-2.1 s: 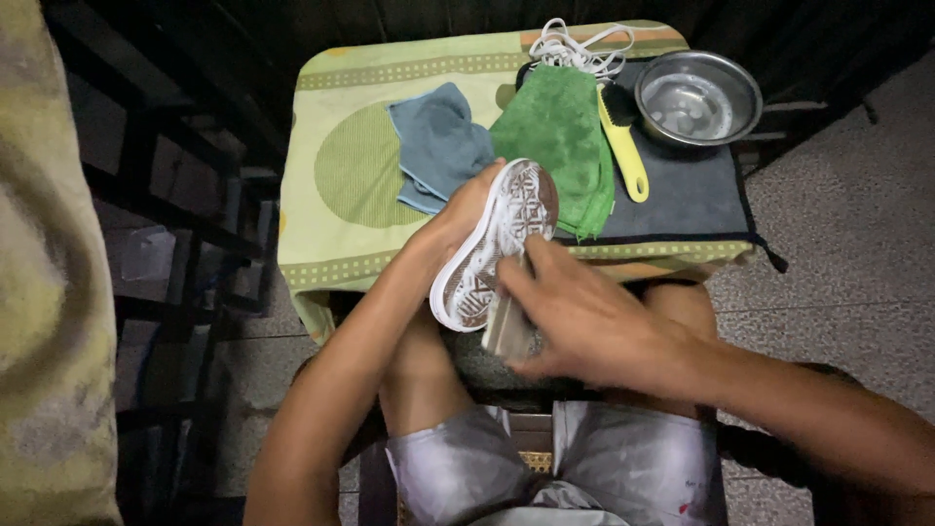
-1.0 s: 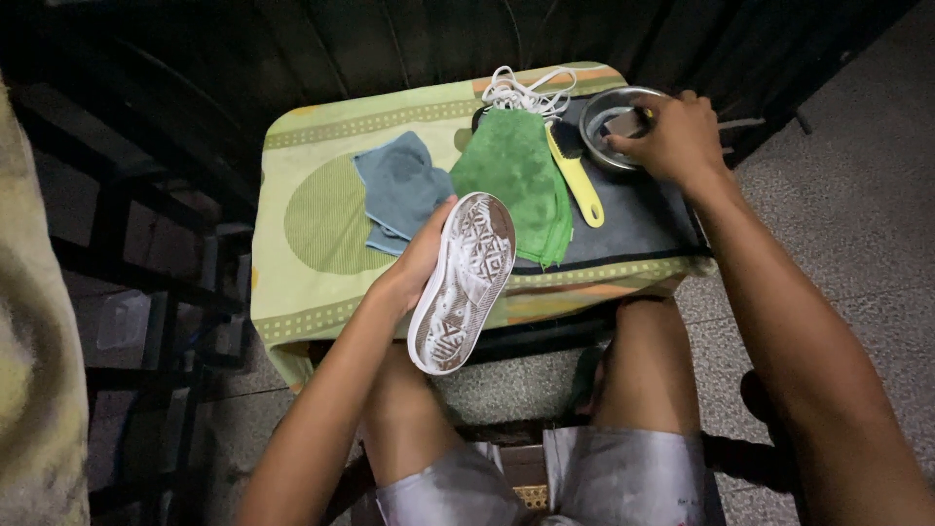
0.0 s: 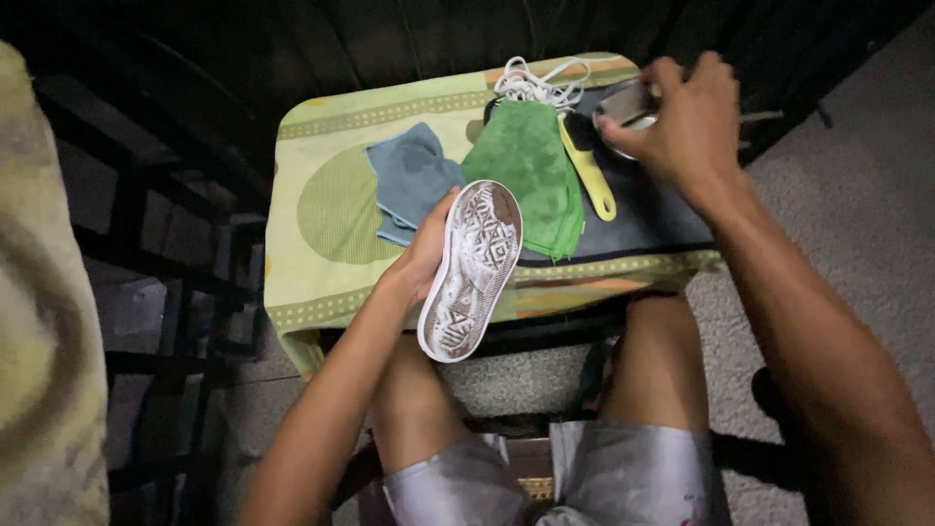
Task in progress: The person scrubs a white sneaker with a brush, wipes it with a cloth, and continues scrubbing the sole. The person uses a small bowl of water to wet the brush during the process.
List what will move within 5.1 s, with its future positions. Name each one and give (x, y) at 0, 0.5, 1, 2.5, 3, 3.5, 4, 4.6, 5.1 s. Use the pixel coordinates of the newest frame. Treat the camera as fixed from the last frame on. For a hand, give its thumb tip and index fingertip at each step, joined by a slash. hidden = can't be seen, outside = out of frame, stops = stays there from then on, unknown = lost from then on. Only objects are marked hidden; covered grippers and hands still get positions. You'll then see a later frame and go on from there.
wooden block scrub brush: (628, 105) (516, 235) (521, 222) (512, 211) (524, 179) (524, 164) (488, 235) (492, 243) (461, 299)
left hand: (459, 190)/(510, 212) (460, 192)/(500, 207) (461, 192)/(506, 207) (463, 194)/(500, 213) (469, 194)/(500, 209) (474, 195)/(510, 212) (476, 214)/(496, 214) (478, 189)/(501, 214) (478, 214)/(488, 207)
right hand: (602, 121)/(646, 79) (512, 285)/(512, 218) (520, 258)/(511, 204) (502, 254)/(510, 183) (503, 205)/(525, 163) (501, 195)/(522, 149) (486, 282)/(483, 222) (483, 296)/(485, 229) (451, 346)/(445, 275)

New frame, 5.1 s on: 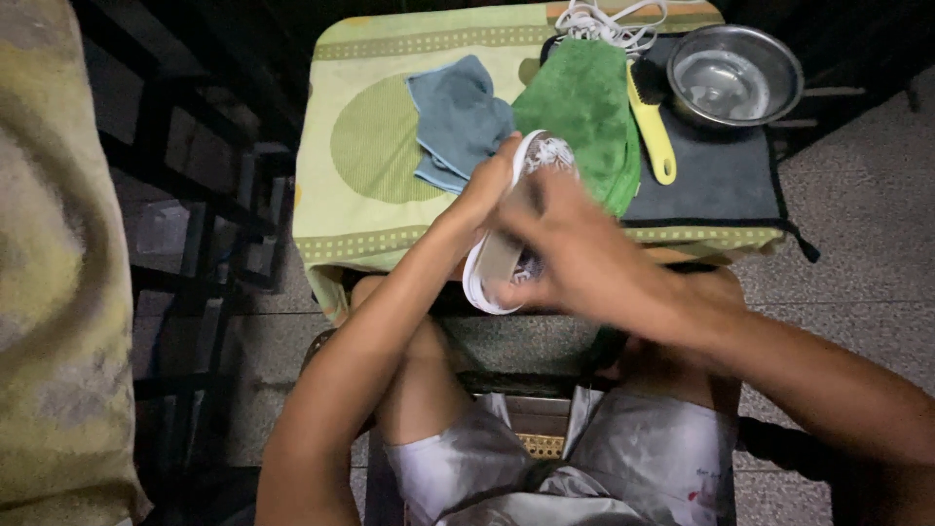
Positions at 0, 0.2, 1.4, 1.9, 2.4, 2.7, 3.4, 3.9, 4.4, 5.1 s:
wooden block scrub brush: (505, 248) (488, 295) (542, 252) (505, 302) (493, 293) (504, 301) (547, 246) (567, 239) (558, 247) (549, 194)
left hand: (529, 160)/(538, 155) (534, 127)/(546, 161) (522, 136)/(542, 172) (517, 135)/(541, 167) (521, 131)/(538, 165) (521, 135)/(543, 159) (514, 120)/(566, 164) (499, 125)/(548, 141) (500, 123)/(542, 135) (516, 129)/(546, 156)
right hand: (489, 297)/(491, 221) (493, 354)/(456, 284) (542, 285)/(555, 217) (521, 333)/(505, 278) (505, 348)/(467, 280) (517, 328)/(479, 278) (536, 300)/(553, 217) (565, 289)/(583, 207) (576, 283)/(561, 213) (540, 249)/(539, 182)

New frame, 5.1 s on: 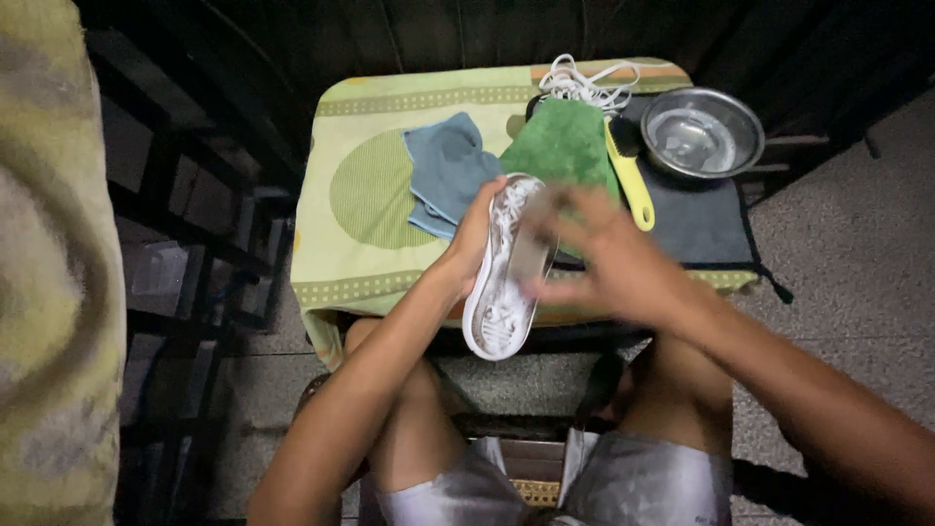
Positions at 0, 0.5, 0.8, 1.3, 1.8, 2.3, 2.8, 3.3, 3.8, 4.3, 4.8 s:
wooden block scrub brush: (535, 241) (528, 233) (533, 233) (541, 188) (522, 236) (521, 228) (548, 173) (564, 172) (576, 231) (554, 251) (535, 218)
left hand: (504, 180)/(532, 204) (517, 179)/(550, 210) (520, 178)/(544, 211) (524, 167)/(552, 209) (514, 174)/(539, 219) (522, 178)/(544, 212) (532, 182)/(550, 217) (531, 187)/(547, 214) (520, 175)/(551, 203) (499, 177)/(537, 196) (509, 179)/(540, 201)
right hand: (528, 292)/(525, 230) (514, 286)/(518, 206) (517, 290)/(533, 216) (533, 239)/(539, 159) (509, 285)/(510, 206) (516, 276)/(508, 195) (532, 213)/(545, 152) (546, 209)/(564, 153) (575, 281)/(579, 207) (558, 299)/(550, 223) (523, 266)/(515, 196)

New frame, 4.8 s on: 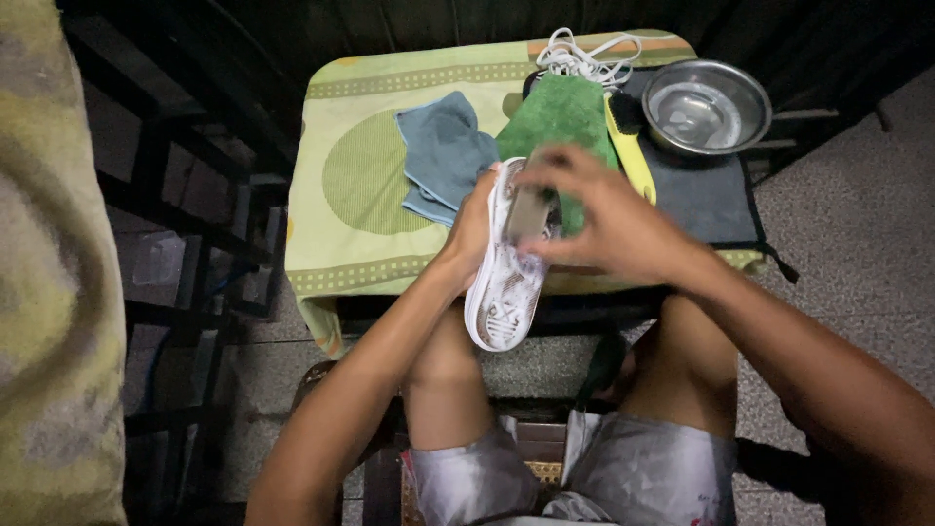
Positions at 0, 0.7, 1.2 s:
wooden block scrub brush: (532, 202) (573, 136) (556, 180)
left hand: (505, 162)/(538, 184) (501, 161)/(544, 181) (511, 180)/(548, 202)
right hand: (520, 252)/(511, 180) (613, 144)/(600, 124) (434, 166)/(437, 111)

